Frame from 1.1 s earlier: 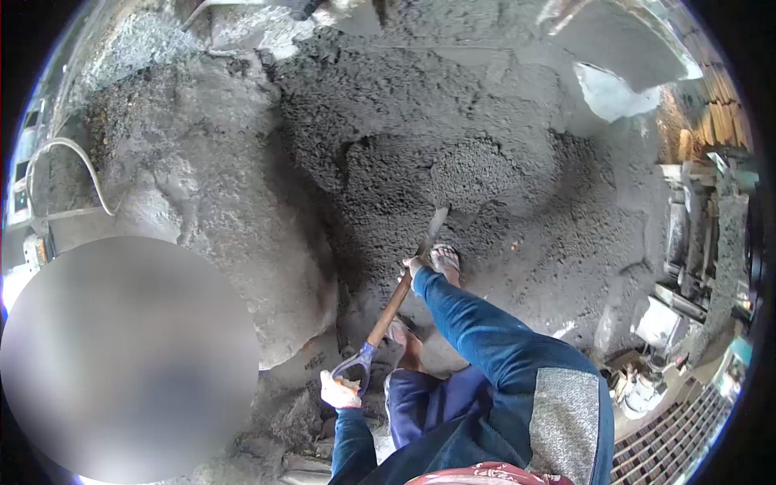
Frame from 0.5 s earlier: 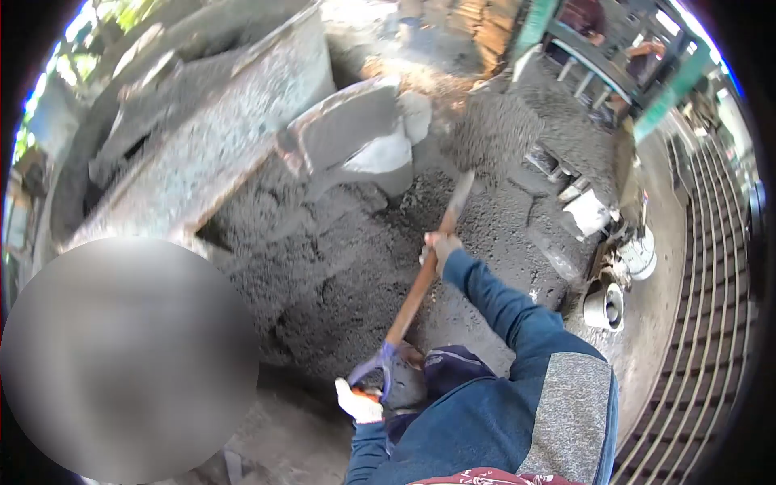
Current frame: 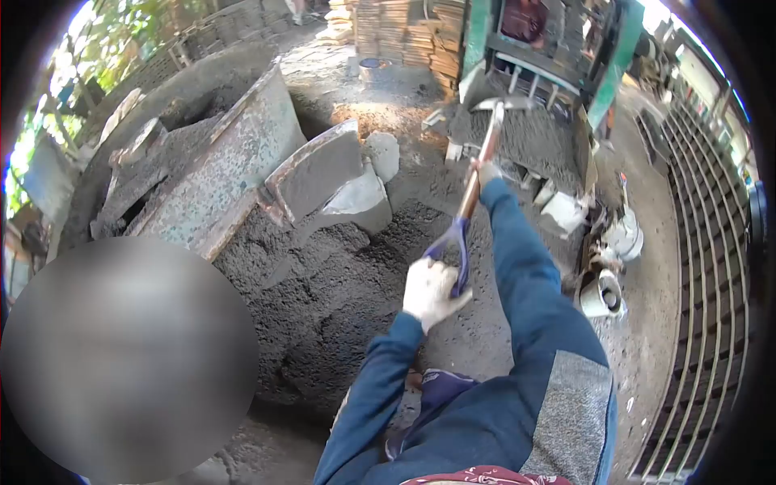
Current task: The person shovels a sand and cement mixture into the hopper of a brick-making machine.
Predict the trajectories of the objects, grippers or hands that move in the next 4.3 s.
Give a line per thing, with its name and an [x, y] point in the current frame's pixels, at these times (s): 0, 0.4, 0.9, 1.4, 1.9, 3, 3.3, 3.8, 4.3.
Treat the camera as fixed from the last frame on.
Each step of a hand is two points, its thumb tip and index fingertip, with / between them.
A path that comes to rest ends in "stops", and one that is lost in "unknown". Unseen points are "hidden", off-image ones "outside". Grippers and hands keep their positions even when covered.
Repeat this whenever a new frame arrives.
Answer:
shovel with wooden shaft and blue handle: [478, 176] [374, 353] [441, 477] [383, 440] [440, 408] [523, 194] [454, 318] [443, 316] [395, 296]
left hand: [468, 295]/[451, 284] [348, 455]/[363, 457] outside outside outside [480, 310]/[471, 302] [381, 401]/[380, 402] [417, 306]/[426, 309] [374, 271]/[380, 269]
right hand: [472, 160]/[470, 163] [367, 292]/[373, 298] [437, 483]/[440, 482] [373, 435]/[375, 435] [424, 398]/[426, 398] [510, 190]/[511, 197] [460, 284]/[460, 287] [458, 290]/[455, 309] [508, 220]/[489, 189]

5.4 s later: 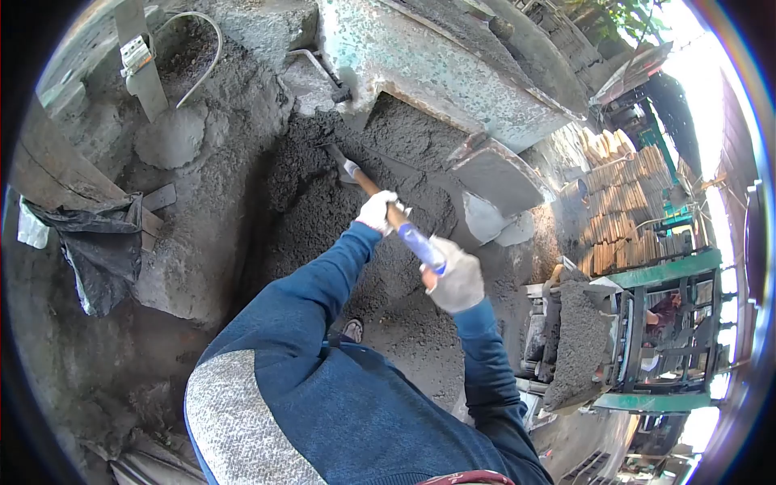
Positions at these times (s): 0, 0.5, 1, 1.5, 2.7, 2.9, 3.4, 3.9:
shovel with wooden shaft and blue handle: [383, 206] [347, 215] [364, 207] [386, 248] [368, 309] [413, 342] [491, 382] [525, 384]
left hand: [400, 194]/[399, 196] [361, 203]/[361, 206] [384, 201]/[383, 205] [399, 238]/[404, 243] [361, 287]/[367, 291] [373, 295]/[375, 304] [527, 394]/[522, 398] [548, 397]/[547, 398]
right hand: [436, 265]/[440, 241] [384, 295]/[385, 268] [410, 284]/[427, 260] [452, 335]/[458, 309] [469, 351]/[469, 339] [508, 395]/[502, 390] [403, 470]/[400, 470] [432, 454]/[429, 453]

